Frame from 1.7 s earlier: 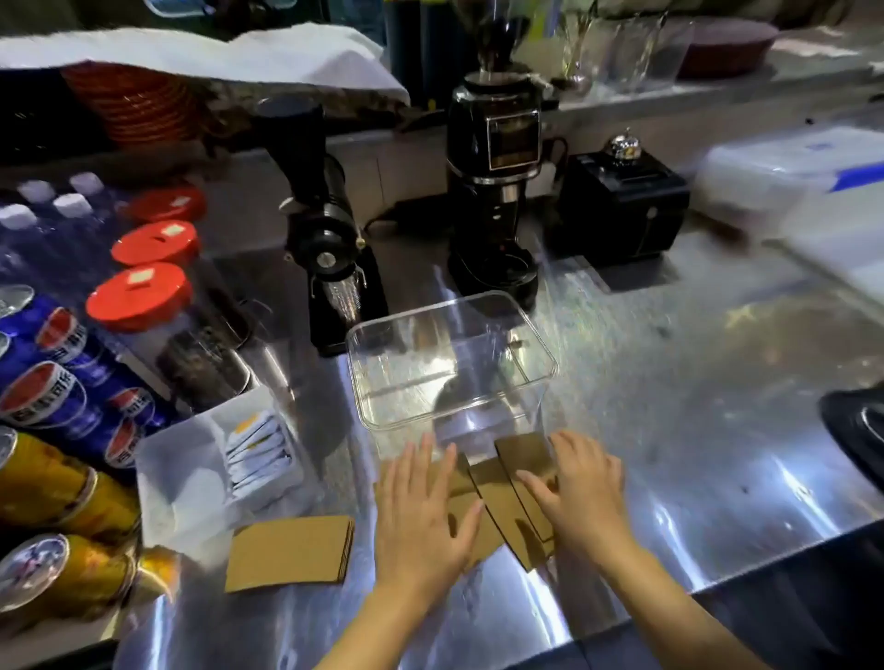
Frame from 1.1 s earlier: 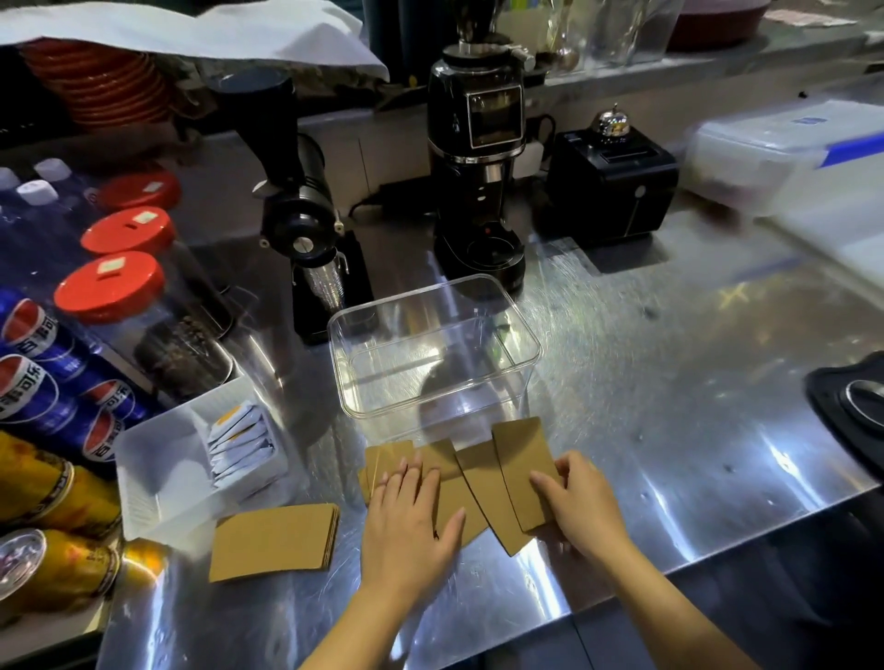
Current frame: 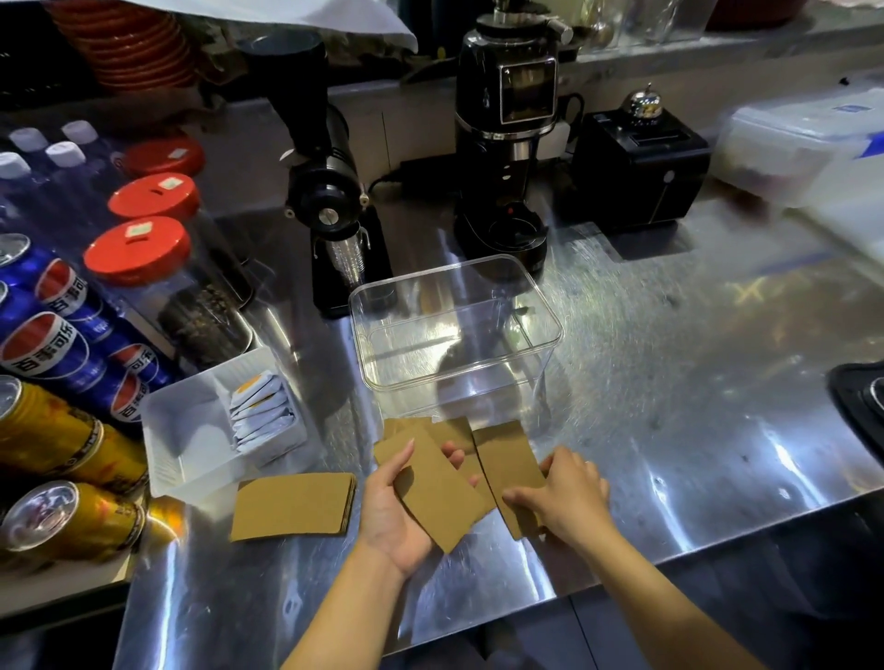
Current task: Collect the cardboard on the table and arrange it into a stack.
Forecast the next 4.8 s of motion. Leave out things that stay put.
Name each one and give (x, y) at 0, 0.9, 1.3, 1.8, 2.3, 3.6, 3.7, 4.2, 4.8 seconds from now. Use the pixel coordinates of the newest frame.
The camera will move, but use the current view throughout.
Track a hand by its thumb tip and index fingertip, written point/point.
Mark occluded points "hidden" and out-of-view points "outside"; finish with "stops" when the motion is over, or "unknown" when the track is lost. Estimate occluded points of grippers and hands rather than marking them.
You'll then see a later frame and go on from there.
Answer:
brown cardboard sleeve: (432, 488) (351, 505) (354, 506) (359, 507) (364, 509) (410, 555) (413, 554) hidden hidden
brown cardboard sleeve: (511, 477) (396, 483) (326, 505) (320, 515) (383, 501) hidden hidden hidden hidden
brown cardboard sleeve: (460, 459) (425, 466) (411, 469) (407, 475) (437, 469) (383, 503) (386, 502) (374, 511) hidden
brown cardboard sleeve: hidden hidden (451, 438) (451, 438) hidden (470, 471) (473, 465) (416, 485) (332, 513)
brown cardboard sleeve: hidden hidden hidden hidden hidden (423, 477) (423, 477) (415, 481) (407, 485)
left hand: (426, 441)/(446, 435) (368, 469)/(392, 458) (318, 484)/(341, 451) (304, 469)/(333, 464) (375, 438)/(409, 455) (382, 466)/(413, 445) (389, 454)/(413, 448) (395, 453)/(427, 454) (324, 495)/(355, 462)
right hand: (500, 484)/(540, 472) (440, 458)/(451, 469) (383, 485)/(443, 458) (413, 479)/(438, 458) (455, 462)/(469, 470) (468, 484)/(498, 476) (477, 472)/(499, 469) (428, 479)/(443, 479) (390, 488)/(430, 472)

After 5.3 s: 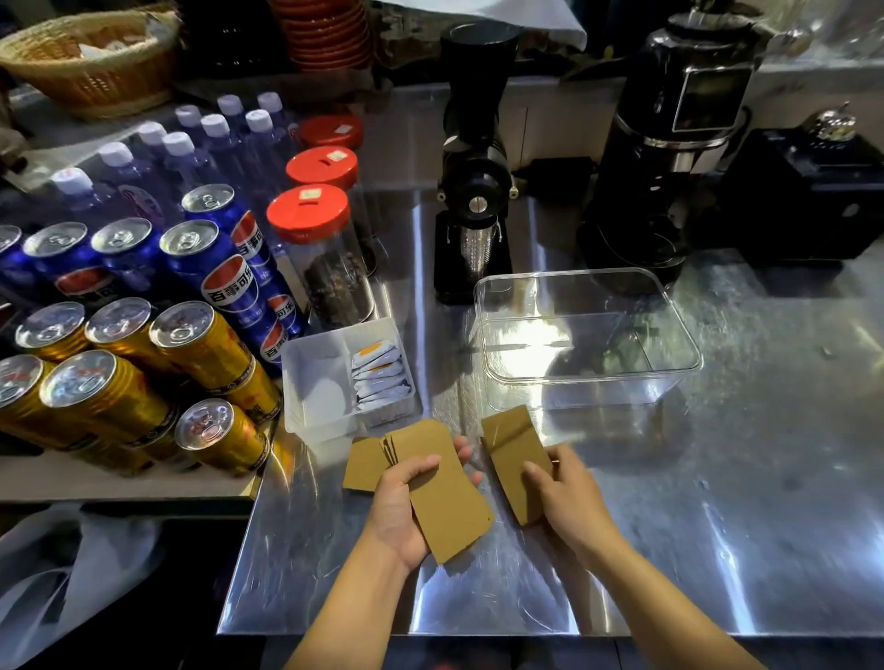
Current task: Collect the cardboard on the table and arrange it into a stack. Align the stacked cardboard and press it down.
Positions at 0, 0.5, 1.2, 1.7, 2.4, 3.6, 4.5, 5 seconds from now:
stack of brown cardboard sleeves: (367, 464) (367, 464) (367, 464) (367, 464) (367, 464) (367, 464) (367, 464) (390, 478)
brown cardboard sleeve: (441, 489) (472, 503) hidden hidden hidden hidden hidden hidden
brown cardboard sleeve: (519, 463) (501, 478) (553, 468) (564, 474) (566, 472) (566, 472) (415, 446) (398, 464)
left hand: (445, 459)/(469, 447) (495, 439)/(507, 451) (562, 483)/(534, 444) (540, 448)/(535, 455) (529, 433)/(538, 436) (529, 474)/(530, 458) (374, 430)/(362, 408) (362, 451)/(347, 438)
right hand: (524, 463)/(529, 463) (504, 479)/(507, 473) (558, 481)/(560, 466) (586, 488)/(597, 469) (602, 451)/(598, 448) (605, 488)/(610, 470) (452, 459)/(467, 452) (435, 468)/(452, 464)

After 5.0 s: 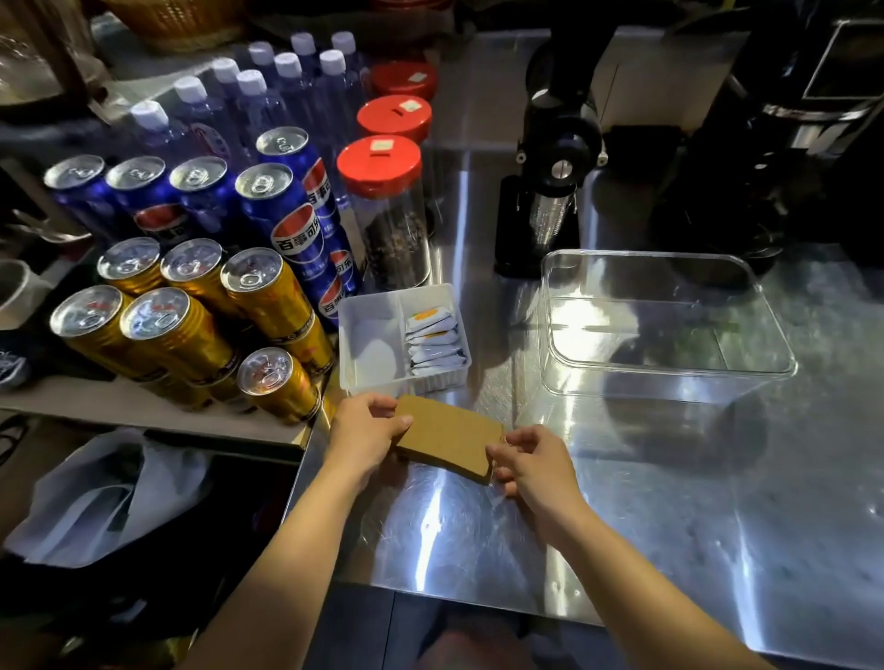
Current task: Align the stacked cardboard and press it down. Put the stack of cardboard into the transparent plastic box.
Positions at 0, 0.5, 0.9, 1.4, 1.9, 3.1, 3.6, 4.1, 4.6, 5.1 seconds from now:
stack of brown cardboard sleeves: (442, 448) (445, 439) (454, 434) (455, 437) (476, 449) (480, 460) (485, 451) (619, 293) (659, 291) (633, 304)
left hand: (411, 416)/(396, 402) (441, 442)/(417, 434) (444, 457)/(418, 415) (437, 415)/(430, 400) (427, 409)/(451, 414) (441, 487)/(441, 447) (442, 474)/(443, 433) (574, 305)/(564, 262) (623, 287)/(622, 288) (602, 295)/(586, 304)
right hand: (485, 443)/(503, 441) (461, 457)/(481, 460) (479, 457)/(486, 427) (468, 448)/(480, 405) (516, 412)/(504, 437) (500, 470)/(515, 426) (527, 470)/(533, 431) (662, 319)/(697, 277) (698, 293)/(704, 280) (667, 308)/(678, 295)

